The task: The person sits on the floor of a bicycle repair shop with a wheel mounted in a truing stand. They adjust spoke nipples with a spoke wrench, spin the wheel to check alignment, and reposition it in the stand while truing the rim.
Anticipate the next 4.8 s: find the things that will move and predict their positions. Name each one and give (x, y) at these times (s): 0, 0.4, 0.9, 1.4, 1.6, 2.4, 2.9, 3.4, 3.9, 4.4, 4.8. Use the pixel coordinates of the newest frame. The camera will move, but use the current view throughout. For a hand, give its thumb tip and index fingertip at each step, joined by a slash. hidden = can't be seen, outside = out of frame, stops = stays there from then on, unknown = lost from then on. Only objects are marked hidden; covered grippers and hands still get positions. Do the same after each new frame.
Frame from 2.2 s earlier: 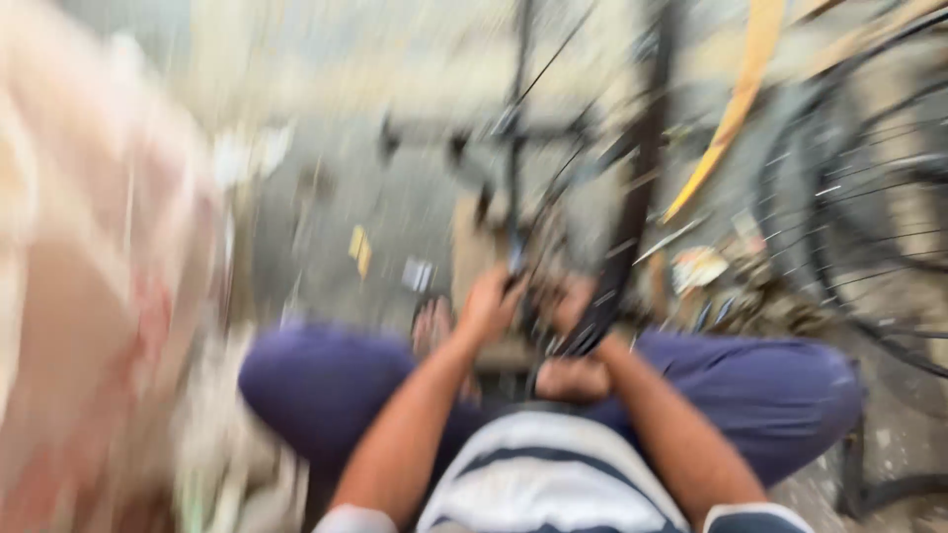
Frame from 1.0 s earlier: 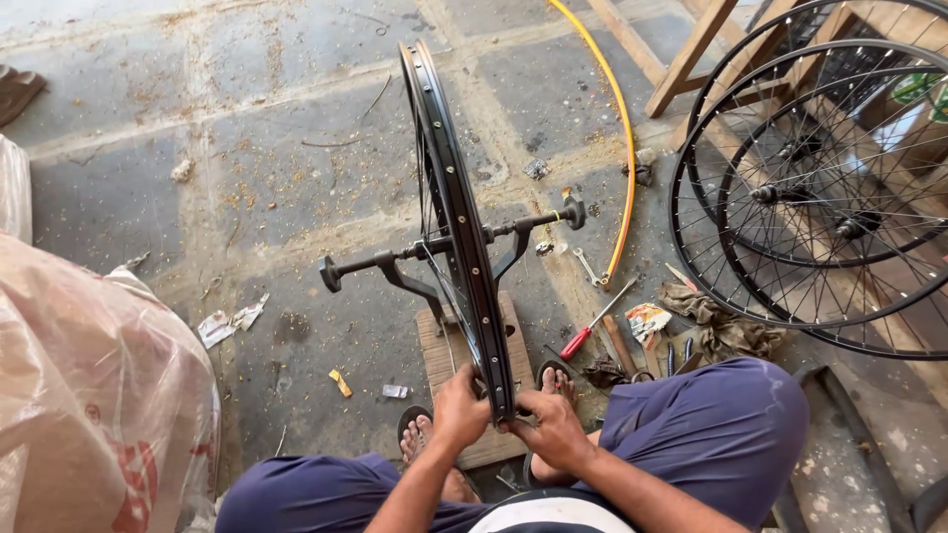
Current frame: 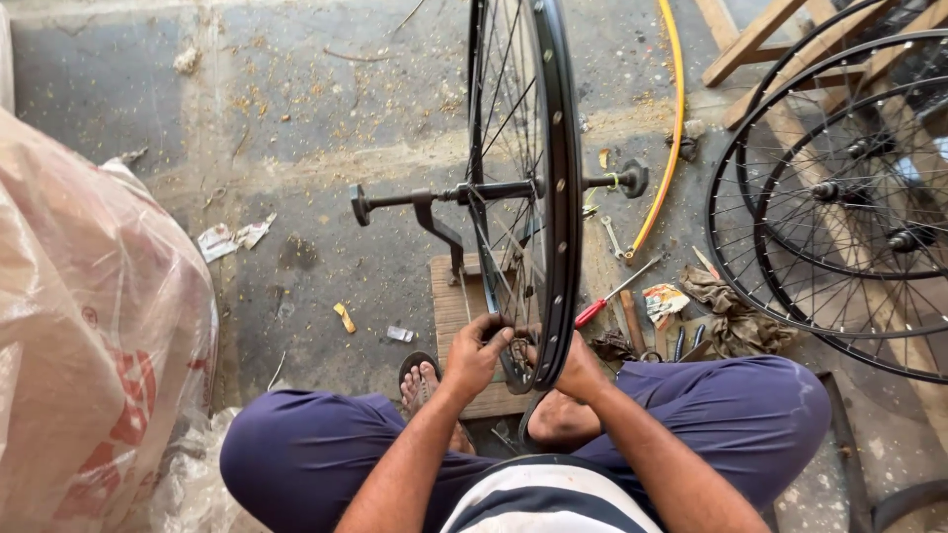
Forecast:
black spoked bicycle wheel: (526, 190) (535, 189) (528, 190) (515, 197) (520, 198) (591, 277) (581, 291) (578, 271) (545, 189) (533, 187) (533, 186)
small round metal spoke wrench: (518, 338) (514, 339) (522, 362) (514, 375) (519, 372) (507, 347) (525, 358) (531, 359) (525, 362) (521, 358) (503, 343)
left hand: (510, 330)/(509, 323) (512, 331)/(511, 327) (527, 361)/(517, 351) (512, 369)/(523, 356) (513, 372)/(526, 356) (517, 348)/(514, 337) (540, 365)/(526, 344) (533, 369)/(539, 348) (522, 369)/(531, 350) (528, 365)/(523, 347) (509, 342)/(504, 330)
right hand: (528, 351)/(526, 332) (515, 369)/(520, 348) (575, 346)/(575, 341) outside outside (556, 397)/(553, 388) (551, 394)/(553, 381) (552, 394)/(554, 379) (551, 392)/(549, 377) (539, 394)/(536, 371) (544, 394)/(542, 379)

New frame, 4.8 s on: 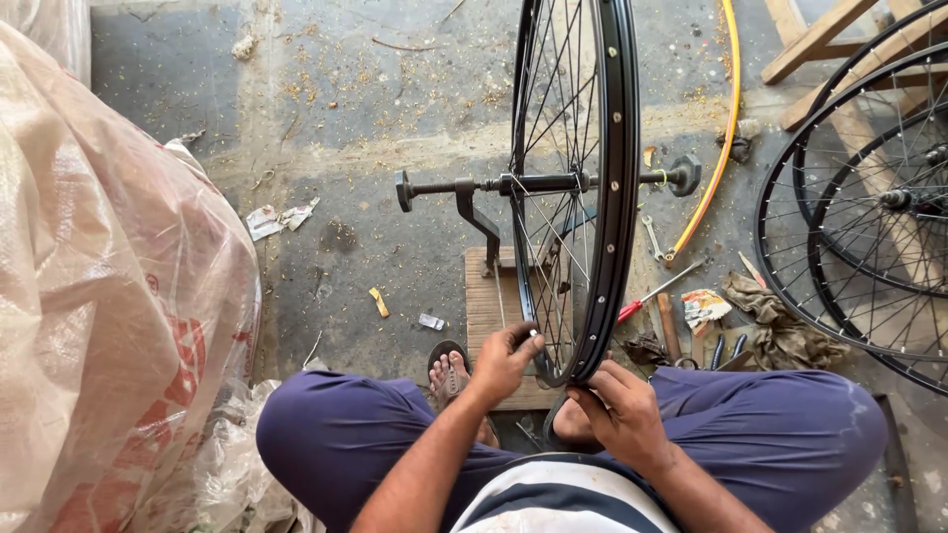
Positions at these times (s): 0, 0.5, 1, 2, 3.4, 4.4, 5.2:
black spoked bicycle wheel: (575, 182) (567, 185) (561, 187) (543, 178) (620, 300) stops
small round metal spoke wrench: (533, 338) (549, 357) (545, 360) hidden (614, 340) (609, 333) (604, 334)
left hand: (540, 337)/(535, 325) (539, 359)/(556, 338) (541, 359)/(556, 343) (539, 343)/(537, 344) (558, 408)/(555, 380) (559, 407)/(556, 380) (566, 406)/(560, 381)
right hand: (573, 390)/(572, 375) (582, 391)/(581, 373) (582, 388)/(580, 373) (549, 357)/(549, 340) (618, 339)/(615, 322) (603, 341)/(609, 322) (601, 340)/(604, 322)

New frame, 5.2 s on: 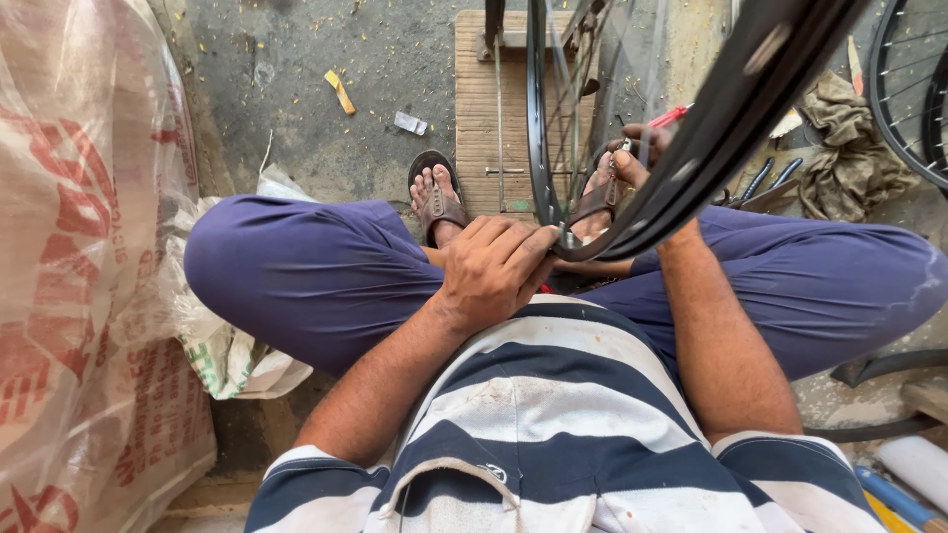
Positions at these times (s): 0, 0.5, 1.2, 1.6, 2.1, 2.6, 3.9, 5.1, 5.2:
black spoked bicycle wheel: (659, 111) (676, 92) (693, 90) (695, 91) (687, 89) (685, 90) (648, 9) (648, 123) (647, 119)
small round metal spoke wrench: (624, 148) (583, 152) (564, 160) (565, 163) (562, 165) (563, 164) hidden (621, 164) (620, 163)
left hand: (556, 255)/(553, 225) (549, 115)/(542, 96) (552, 132)/(550, 121) (552, 133)/(551, 124) (552, 136)/(553, 126) (555, 138)/(555, 126) (564, 169)/(558, 152) (543, 250)/(544, 220) (543, 249)/(544, 220)
right hand: (617, 156)/(627, 131) (584, 165)/(585, 137) (566, 172)/(568, 151) (562, 178)/(569, 156) (560, 183)/(565, 160) (561, 178)/(566, 163) (552, 166)/(555, 159) (624, 169)/(636, 149) (623, 171)/(636, 151)

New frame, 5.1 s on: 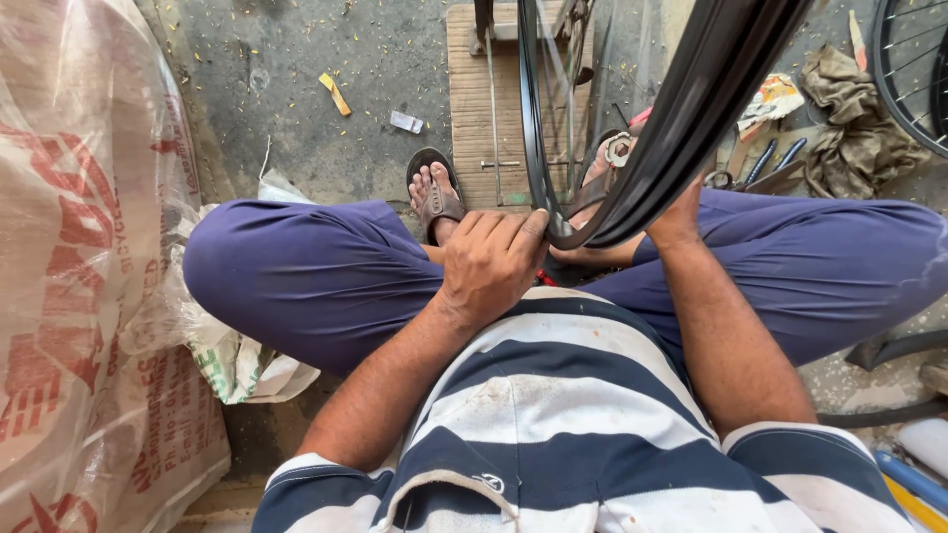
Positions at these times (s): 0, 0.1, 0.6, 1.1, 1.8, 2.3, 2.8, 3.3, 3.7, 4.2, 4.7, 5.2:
black spoked bicycle wheel: (644, 104) (644, 100) (642, 101) (640, 96) (643, 82) (666, 81) (682, 80) (681, 89) (683, 94) (684, 61) stops
small round metal spoke wrench: (621, 150) (620, 149) (618, 150) (617, 150) (613, 147) (632, 142) (612, 151) (569, 161) (561, 161) (569, 166) (558, 173) (563, 159)
left hand: (543, 239)/(543, 209) (543, 239)/(543, 209) (545, 239)/(543, 209) (545, 238)/(543, 209) (551, 240)/(548, 211) (529, 129)/(522, 113) (550, 135)/(550, 117) (551, 132)/(553, 115) (552, 132)/(554, 114) (573, 181)/(565, 154) (547, 141)/(540, 111) (548, 130)/(548, 115)
right hand: (624, 155)/(635, 133) (623, 156)/(635, 136) (623, 157)/(626, 144) (627, 156)/(631, 134) (617, 152)/(628, 130) (633, 147)/(617, 123) (608, 153)/(598, 132) (576, 164)/(575, 142) (562, 176)/(568, 148) (590, 181)/(593, 158) (567, 163)/(558, 149) (575, 163)/(573, 133)

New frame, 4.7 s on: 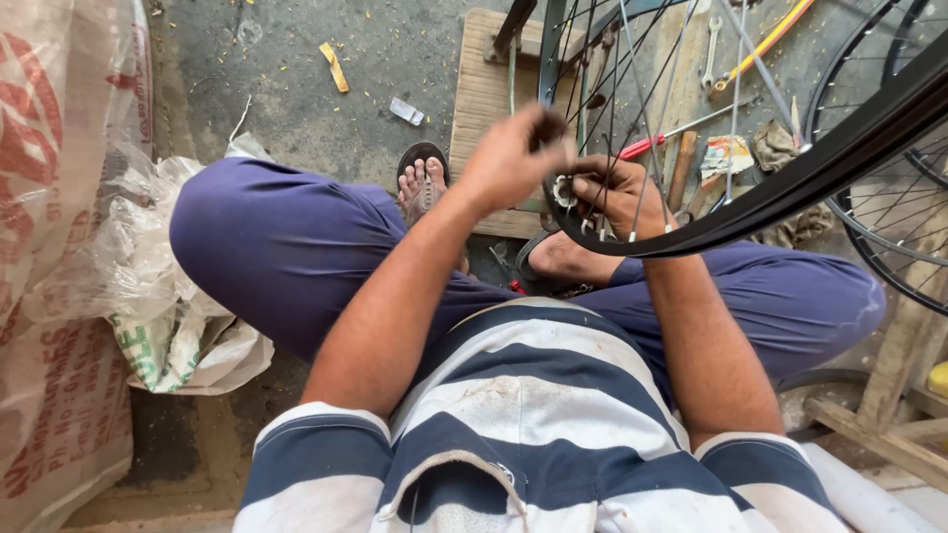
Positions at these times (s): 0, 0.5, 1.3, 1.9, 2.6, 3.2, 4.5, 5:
black spoked bicycle wheel: (704, 111) (699, 110) outside (696, 54) (701, 112) outside (682, 116) (686, 133)
small round metal spoke wrench: (566, 190) (574, 177) (573, 172) (569, 183) (571, 170) (561, 180) (634, 162) (619, 169)
left hand: (568, 157)/(562, 128) (572, 147)/(572, 132) (571, 170)/(553, 141) (560, 116)/(545, 100) (567, 148)/(569, 129) (566, 184)/(570, 161) (561, 248)/(567, 213) (568, 252)/(577, 218)
right hand: (578, 181)/(568, 167) (586, 182)/(586, 154) (575, 181)/(572, 148) (568, 182)/(563, 164) (572, 179)/(571, 155) (579, 189)/(583, 163) (645, 169)/(649, 151) (625, 170)/(636, 151)

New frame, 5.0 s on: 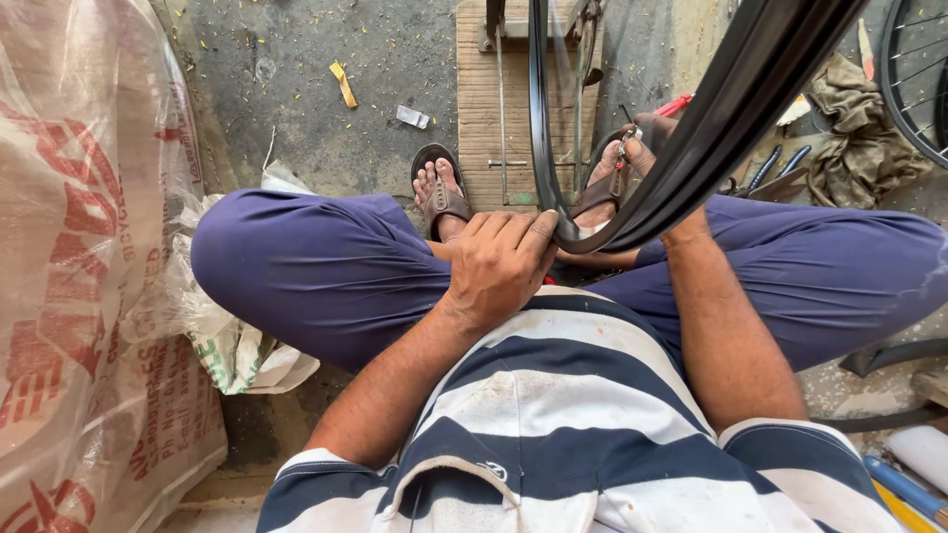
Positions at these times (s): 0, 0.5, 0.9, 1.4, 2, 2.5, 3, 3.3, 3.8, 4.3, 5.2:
black spoked bicycle wheel: (659, 104) (659, 103) (659, 103) (659, 103) (668, 94) (697, 71) (695, 71) (696, 69) (694, 8) outside (697, 74)
small round metal spoke wrench: (624, 144) (623, 143) (623, 142) (622, 140) (597, 138) (576, 142) (568, 157) (572, 162) (570, 184) (569, 171) (591, 152)
left hand: (552, 245)/(553, 210) (551, 244)/(552, 209) (552, 243)/(552, 210) (550, 239)/(552, 208) (543, 137)/(539, 127) (559, 109)/(556, 86) (570, 138)/(570, 116) (587, 169)/(568, 140) (565, 186)/(585, 166) (589, 178)/(572, 152) (572, 137)/(569, 125)
right hand: (628, 145)/(643, 121) (623, 146)/(635, 125) (621, 147)/(631, 121) (620, 144)/(631, 119) (602, 151)/(607, 121) (584, 153)/(588, 120) (574, 166)/(575, 135) (603, 168)/(603, 148) (585, 227)/(586, 206) (575, 218)/(580, 203) (589, 163)/(592, 131)

